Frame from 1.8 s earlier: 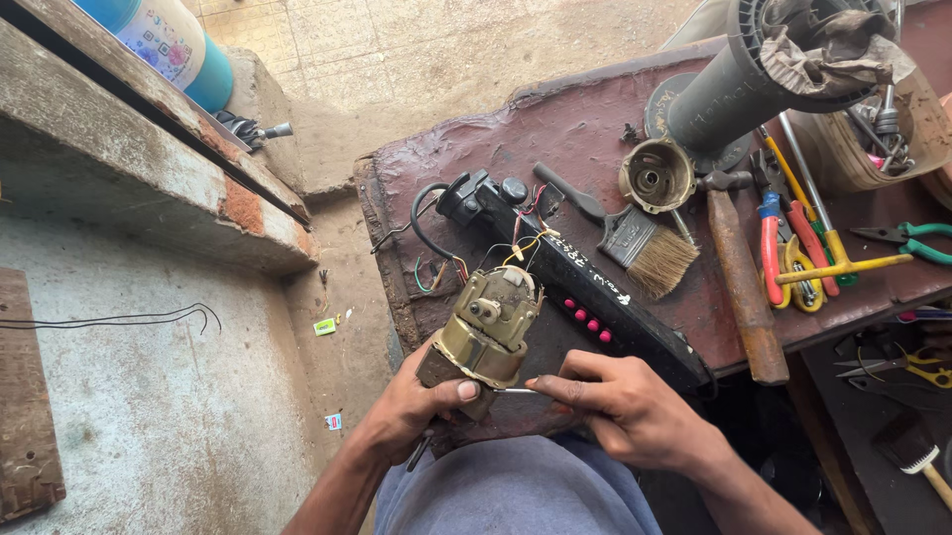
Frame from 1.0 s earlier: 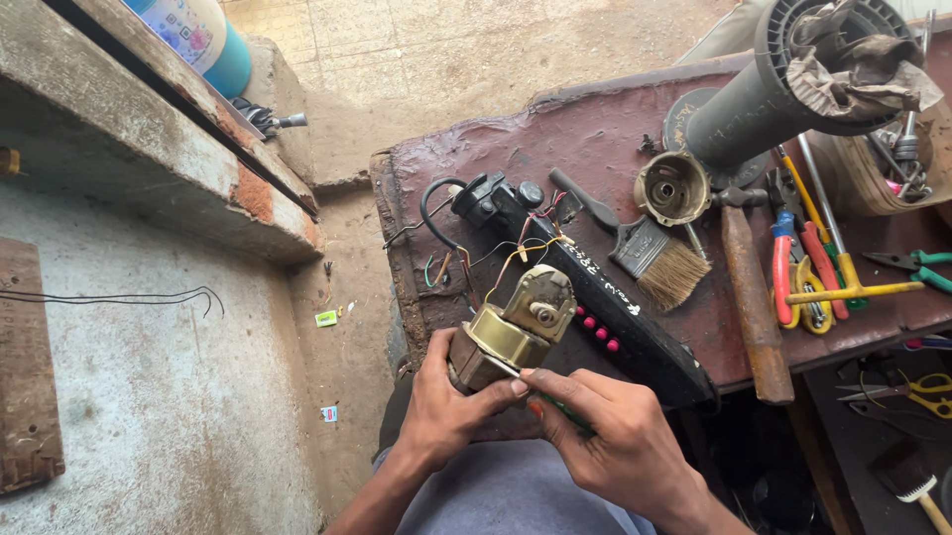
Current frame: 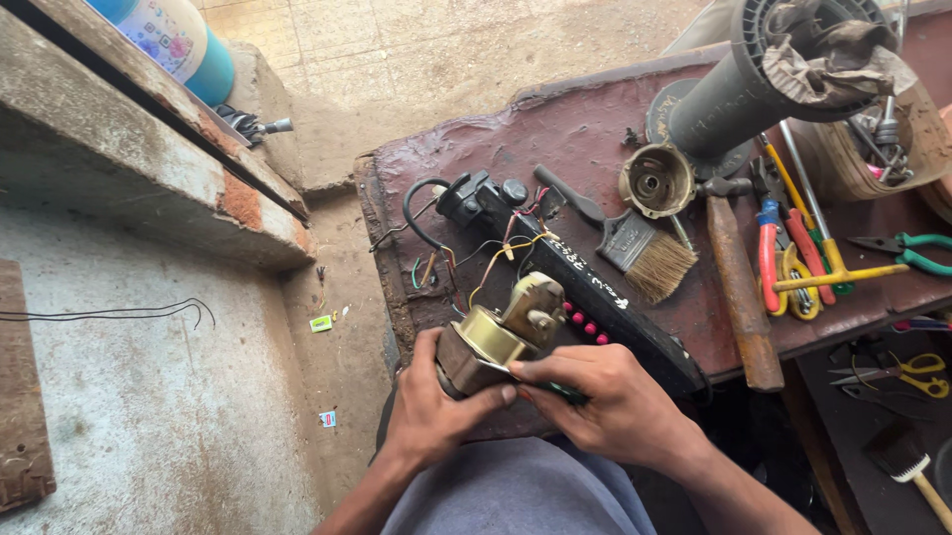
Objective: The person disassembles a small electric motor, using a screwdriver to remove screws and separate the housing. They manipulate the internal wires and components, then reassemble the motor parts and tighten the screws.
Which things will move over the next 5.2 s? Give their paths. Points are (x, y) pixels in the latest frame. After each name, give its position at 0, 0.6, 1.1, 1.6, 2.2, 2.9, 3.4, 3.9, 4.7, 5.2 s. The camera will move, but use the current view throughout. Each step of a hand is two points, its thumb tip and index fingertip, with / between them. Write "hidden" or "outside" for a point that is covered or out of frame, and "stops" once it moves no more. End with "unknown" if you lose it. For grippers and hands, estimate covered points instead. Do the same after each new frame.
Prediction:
small brass-coloured electric motor: (494, 337) (459, 326) (463, 330) (480, 340) (491, 334) (497, 337) (502, 349) (508, 357) (504, 352) (489, 327)
green-handled screwdriver: (538, 382) (564, 382) (549, 372) (555, 375) (557, 397) (542, 393) (533, 399) (561, 408) (546, 396) (583, 405)
left hand: (507, 392)/(450, 334) (424, 349)/(480, 357) (444, 358)/(478, 358) (461, 373)/(478, 342) (482, 368)/(479, 331) (516, 383)/(452, 322) (517, 394)/(463, 318) (517, 403)/(474, 326) (513, 398)/(467, 319) (508, 372)/(452, 308)
right hand: (527, 397)/(513, 370) (559, 397)/(552, 364) (540, 391)/(533, 360) (549, 388)/(544, 373) (558, 414)/(564, 396) (535, 409)/(533, 374) (536, 424)/(529, 379) (556, 422)/(543, 397) (545, 415)/(528, 388) (571, 419)/(560, 387)

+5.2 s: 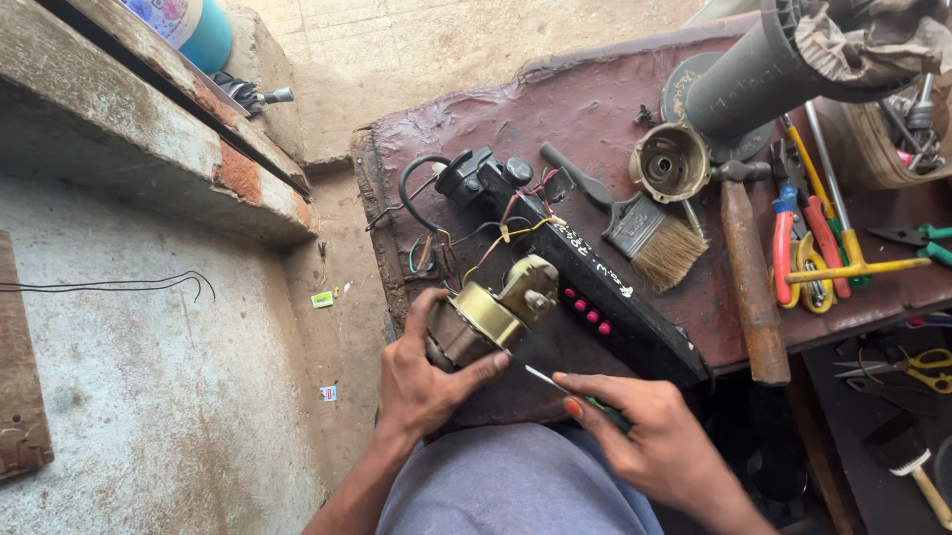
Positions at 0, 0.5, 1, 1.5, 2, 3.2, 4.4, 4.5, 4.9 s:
small brass-coloured electric motor: (486, 315) (481, 309) (476, 314) (476, 316) (458, 299) (465, 303) (468, 339) (466, 328) (463, 309)
green-handled screwdriver: (580, 397) (553, 381) (553, 365) (546, 360) (547, 374) (538, 345) (520, 404) stops
left hand: (505, 362)/(449, 295) (494, 347)/(444, 292) (488, 357)/(443, 292) (486, 359)/(441, 294) (445, 324)/(441, 291) (455, 334)/(443, 309) (468, 373)/(431, 292) (452, 387)/(425, 287) (425, 374)/(410, 289)
right hand: (567, 411)/(558, 379) (543, 391)/(535, 364) (542, 375)/(529, 361) (542, 370)/(529, 358) (535, 381)/(529, 356) (521, 354)/(516, 340) (508, 376)/(454, 285) (503, 367)/(455, 278) (489, 348)/(453, 267)

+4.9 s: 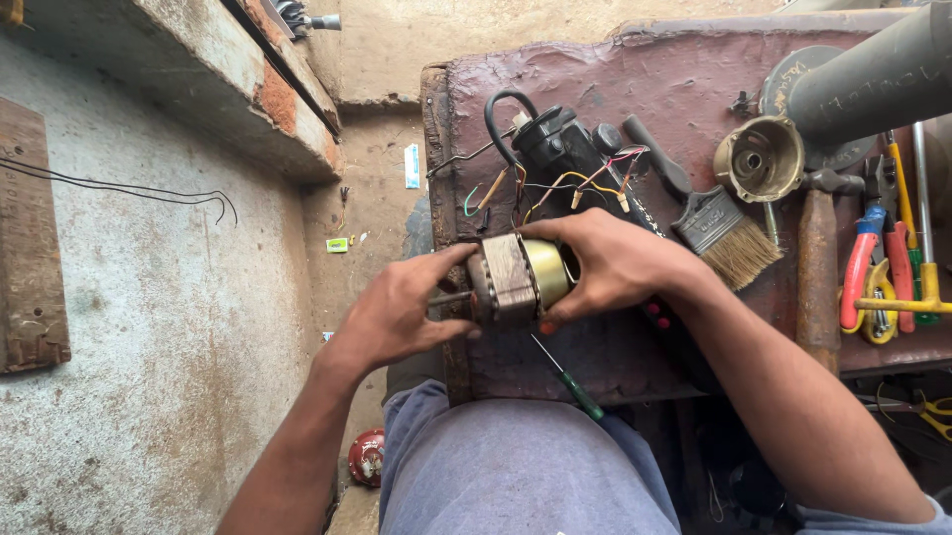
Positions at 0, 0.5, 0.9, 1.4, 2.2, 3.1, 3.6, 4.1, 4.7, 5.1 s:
small brass-coloured electric motor: (524, 278) (528, 269) (524, 273) (530, 306) (542, 313) (521, 300) (530, 309) (553, 318) (527, 304) (521, 303)
green-handled screwdriver: (568, 379) (568, 379) (568, 379) (568, 379) (568, 379) (607, 386) (624, 389) (686, 344) (768, 283) (768, 283)
left hand: (471, 337)/(468, 249) (471, 333)/(460, 232) (502, 344)/(471, 224) (515, 341)/(485, 258) (525, 366)/(488, 273) (509, 364)/(484, 238) (528, 372)/(509, 256) (537, 381)/(505, 267) (516, 338)/(486, 266) (525, 365)/(481, 271)
right hand: (551, 323)/(520, 233) (553, 311)/(530, 235) (552, 316)/(529, 234) (546, 347)/(513, 240) (578, 244)/(583, 206) (563, 369)/(555, 352) (629, 402)/(627, 373) (782, 273)/(801, 250) (539, 347)/(570, 267) (511, 315)/(537, 277)

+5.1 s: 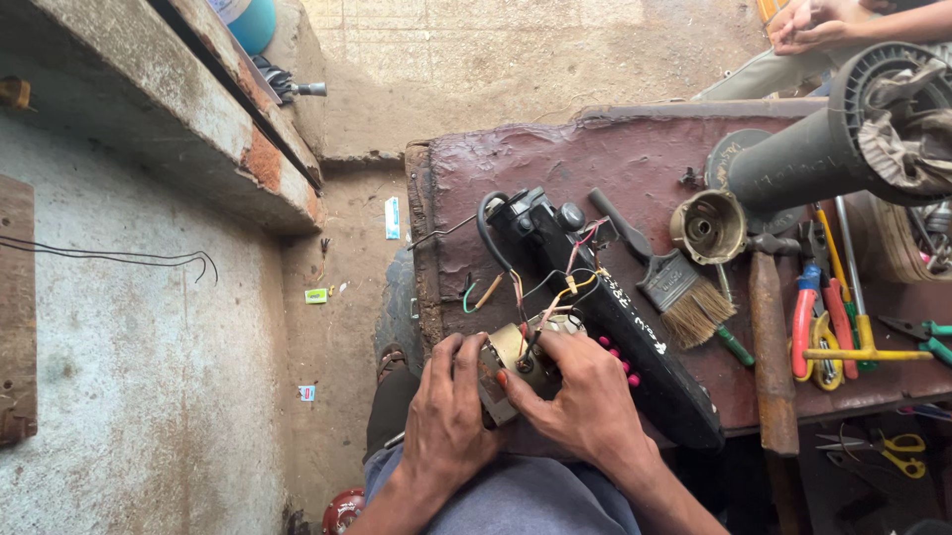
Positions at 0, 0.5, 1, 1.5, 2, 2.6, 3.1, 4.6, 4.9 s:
small brass-coloured electric motor: (515, 364) (514, 367) (518, 367) (529, 380) (518, 390) (530, 390) (531, 393) (534, 421) (537, 427)
left hand: (519, 423)/(476, 334) (515, 410)/(477, 339) (524, 410)/(483, 333) (528, 422)/(500, 348) (504, 422)/(498, 357) (522, 421)/(489, 357) (537, 419)/(515, 352) (523, 438)/(510, 374) (534, 440)/(515, 373)
right hand: (506, 377)/(529, 340) (509, 381)/(527, 346) (586, 375)/(578, 344) (583, 422)/(550, 339) (583, 423)/(551, 376) (571, 440)/(554, 349) (560, 441)/(516, 334) (553, 440)/(530, 364) (549, 455)/(532, 364)

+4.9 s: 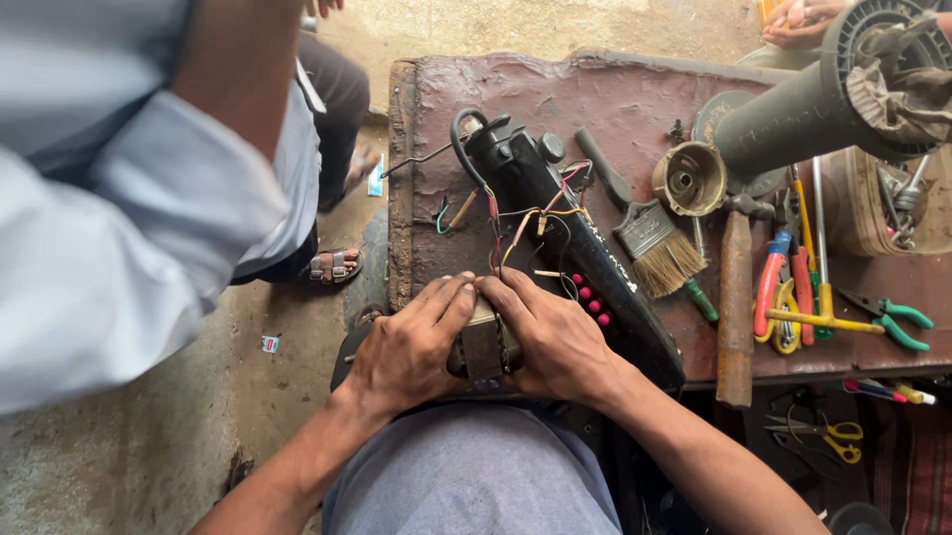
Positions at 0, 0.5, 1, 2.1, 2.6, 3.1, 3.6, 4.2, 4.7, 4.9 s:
small brass-coloured electric motor: (485, 342) (486, 329) (488, 306) (474, 302) (475, 299) (486, 300) (495, 296) (485, 297) stops
left hand: (481, 357)/(469, 283) (471, 363)/(463, 273) (469, 342)/(457, 260) (477, 341)/(454, 255) (460, 346)/(449, 255) (463, 350)/(456, 259) (468, 342)/(467, 253) (444, 334)/(458, 260) (428, 298)/(460, 262) (429, 297)/(459, 269)
right hand: (494, 373)/(486, 276) (500, 363)/(491, 266) (485, 347)/(520, 268) (489, 337)/(489, 236) (478, 332)/(492, 239) (488, 338)/(491, 242) (494, 337)/(502, 237) (513, 336)/(504, 218) (529, 296)/(492, 257) (518, 267)/(485, 255)

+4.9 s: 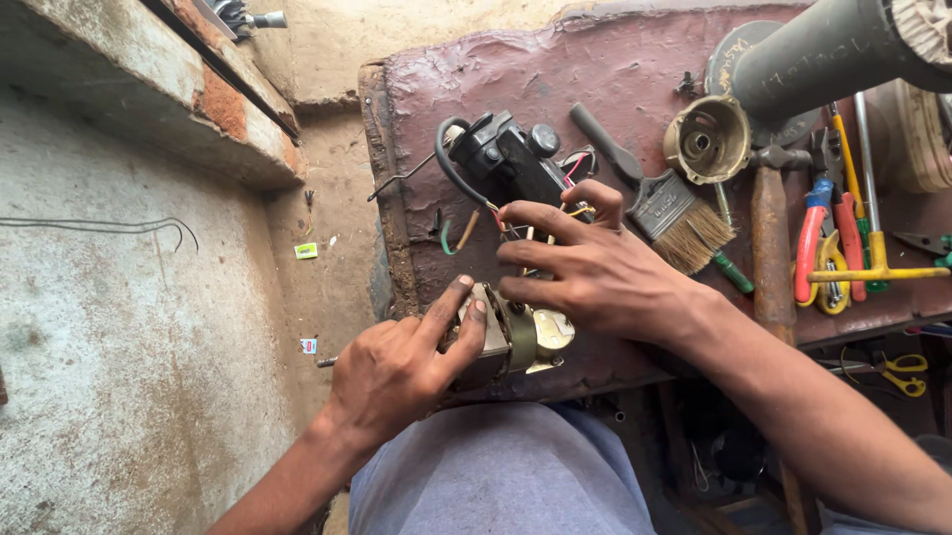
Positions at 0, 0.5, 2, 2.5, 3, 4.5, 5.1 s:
small brass-coloured electric motor: (510, 336) (504, 331) (497, 353) (494, 343) (493, 319) (504, 325) (507, 334)
left hand: (445, 341)/(473, 307) (442, 331)/(471, 307) (480, 400)/(476, 300) (491, 380)/(476, 280) (495, 374)/(465, 265) (492, 371)/(473, 281) (481, 374)/(472, 294)
right hand: (537, 294)/(499, 288) (537, 293)/(516, 291) (503, 392)/(507, 279) (504, 381)/(498, 279) (510, 368)/(516, 268) (533, 265)/(566, 230) (580, 243)/(584, 223)

